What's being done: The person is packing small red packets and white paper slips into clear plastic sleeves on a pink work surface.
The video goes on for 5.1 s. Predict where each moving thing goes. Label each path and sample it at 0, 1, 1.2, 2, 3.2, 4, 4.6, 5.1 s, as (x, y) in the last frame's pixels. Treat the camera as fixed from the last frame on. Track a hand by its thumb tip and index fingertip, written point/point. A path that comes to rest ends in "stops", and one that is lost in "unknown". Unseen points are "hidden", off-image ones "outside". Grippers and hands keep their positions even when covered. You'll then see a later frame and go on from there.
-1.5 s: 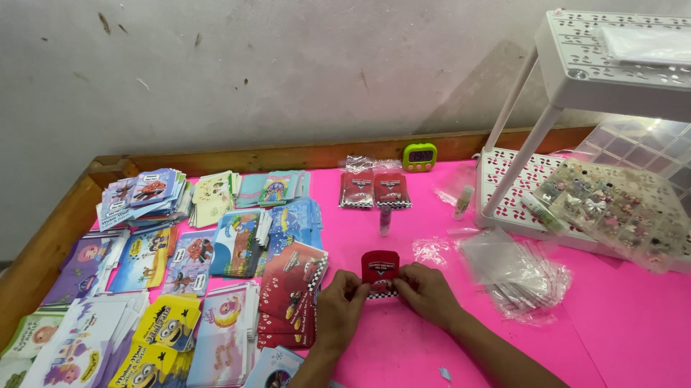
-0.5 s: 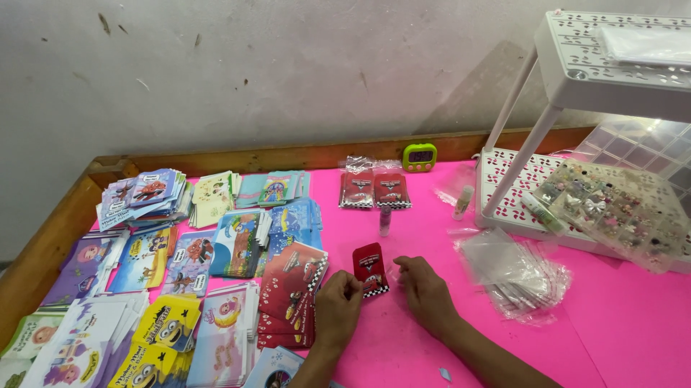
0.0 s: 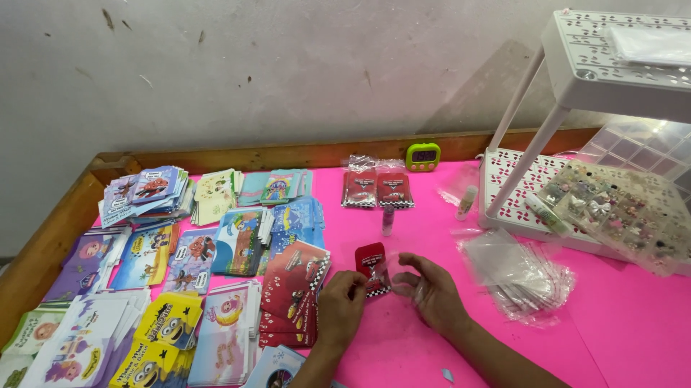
small red Cars packet: (373, 269) (371, 274) (372, 275) (373, 276) (374, 277) (366, 257) (364, 250) (368, 259)
clear plastic sleeve: (399, 289) (392, 307) stops
left hand: (363, 286)/(366, 283) (364, 277)/(367, 280) (368, 281)/(368, 278) (367, 279)/(367, 279) (367, 285)/(367, 288) (361, 280)/(364, 267) (361, 285)/(362, 261) (359, 285)/(366, 271)
right hand: (425, 261)/(402, 256) (398, 279)/(395, 260) (398, 279)/(395, 261) (397, 281)/(394, 261) (393, 285)/(388, 263) stops

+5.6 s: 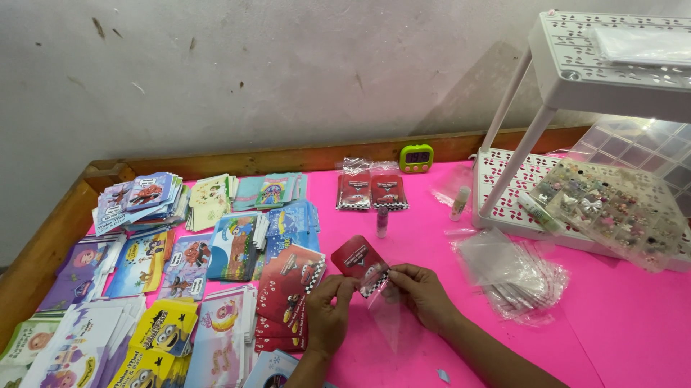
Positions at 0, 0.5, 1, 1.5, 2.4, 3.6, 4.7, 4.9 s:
small red Cars packet: (362, 265) (362, 270) (365, 276) (370, 277) (372, 287) (372, 288) stops
left hand: (351, 285)/(359, 286) (350, 282)/(359, 290) (351, 281)/(361, 288) (348, 279)/(340, 254) (350, 280)/(348, 263) (349, 280)/(352, 268) stops
right hand: (394, 275)/(385, 272) (393, 278)/(384, 274) (390, 282)/(383, 273) (389, 281)/(382, 274) (388, 304)/(375, 280) stops

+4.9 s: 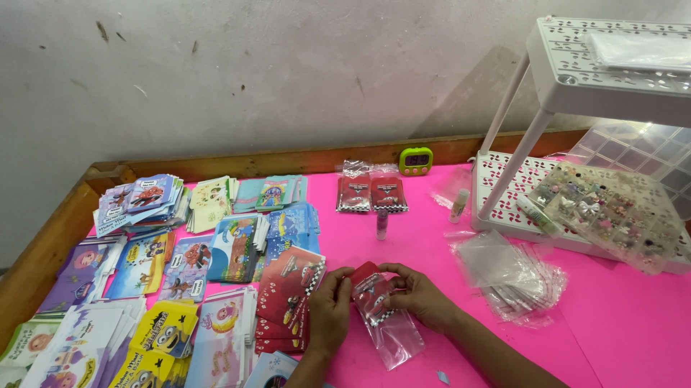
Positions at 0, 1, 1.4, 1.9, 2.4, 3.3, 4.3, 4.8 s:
small red Cars packet: (374, 294) (377, 293) (379, 296) (380, 301) (385, 308) (391, 321) (388, 313) (389, 312)
clear plastic sleeve: (388, 323) (385, 319) (385, 318) (387, 319) (390, 322) (391, 320) (386, 308) (387, 308)
left hand: (348, 283)/(354, 271) (370, 296)/(355, 263) (367, 297)/(356, 264) (364, 297)/(362, 271) (366, 292)/(367, 291) (369, 294)/(369, 299) (363, 290)/(367, 292) (368, 294)/(371, 291)

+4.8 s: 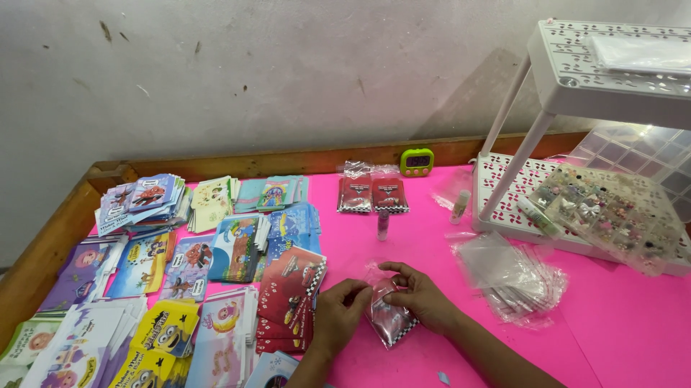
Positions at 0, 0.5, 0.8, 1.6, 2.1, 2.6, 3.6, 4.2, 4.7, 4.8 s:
small red Cars packet: (390, 313) (380, 299) (381, 299) (375, 285) (362, 274) (351, 248) (359, 183) (362, 197) stops
clear plastic sleeve: (388, 308) (377, 295) (377, 294) (374, 281) (361, 270) (349, 243) (358, 178) (362, 192) stops
left hand: (369, 294)/(372, 291) (358, 286)/(361, 282) (357, 285)/(359, 281) (363, 296)/(347, 261) (350, 287)/(342, 258) (340, 262)/(328, 237) (346, 198)/(330, 173) (348, 198)/(329, 174) (352, 213)/(355, 196) (354, 222)/(362, 195)
right hand: (389, 302)/(380, 266) (392, 296)/(380, 269) (392, 297)/(380, 273) (395, 292)/(388, 282) (393, 288)/(390, 283) (390, 298)/(383, 291) stops

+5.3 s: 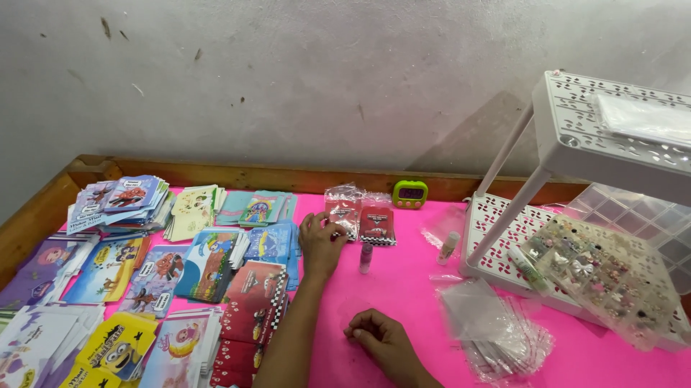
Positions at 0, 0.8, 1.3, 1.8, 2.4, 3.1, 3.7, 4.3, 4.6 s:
unfolded red paper envelope with white back: (255, 300) (255, 300) (255, 300) (255, 300) (255, 300) (255, 300) (259, 301) (264, 301) (329, 292)
left hand: (345, 238)/(343, 238) (351, 237)/(351, 229) (351, 236)/(350, 234) (351, 241)/(345, 230) (338, 255)/(340, 245) (298, 290)/(289, 280) (288, 287)/(286, 286) (297, 288)/(298, 284) (331, 293)/(339, 281)
right hand: (358, 336)/(350, 328) (356, 335)/(349, 328) (357, 336)/(350, 328) (358, 335)/(351, 328) (361, 334)/(353, 328) (376, 312)/(372, 304) (367, 283)/(378, 261) (354, 271)/(370, 255) (362, 267)/(369, 258)

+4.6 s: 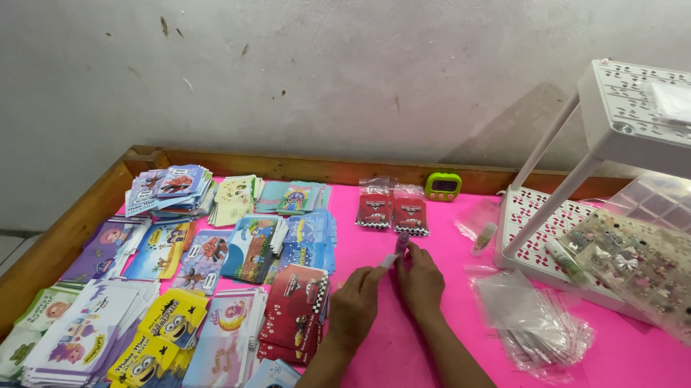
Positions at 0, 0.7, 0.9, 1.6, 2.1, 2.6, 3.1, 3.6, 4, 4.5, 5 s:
unfolded red paper envelope with white back: (373, 277) (374, 296) stops
purple glue stick: (402, 246) (416, 240) (412, 239) (403, 249) (389, 253) (377, 252) (369, 250) (367, 253) (374, 252) (386, 257) (394, 256)
left hand: (373, 278)/(382, 266) (354, 280)/(352, 252) (356, 282)/(358, 261) (376, 290)/(378, 283) stops
right hand: (399, 256)/(406, 248) (410, 253)/(418, 235) (410, 254)/(417, 241) (406, 255)/(417, 239) (391, 261)/(401, 241) (377, 261)/(382, 241) (369, 265)/(370, 235) (367, 266)/(367, 237) (374, 267)/(374, 237) (385, 270)/(387, 239) (393, 271)/(395, 239)

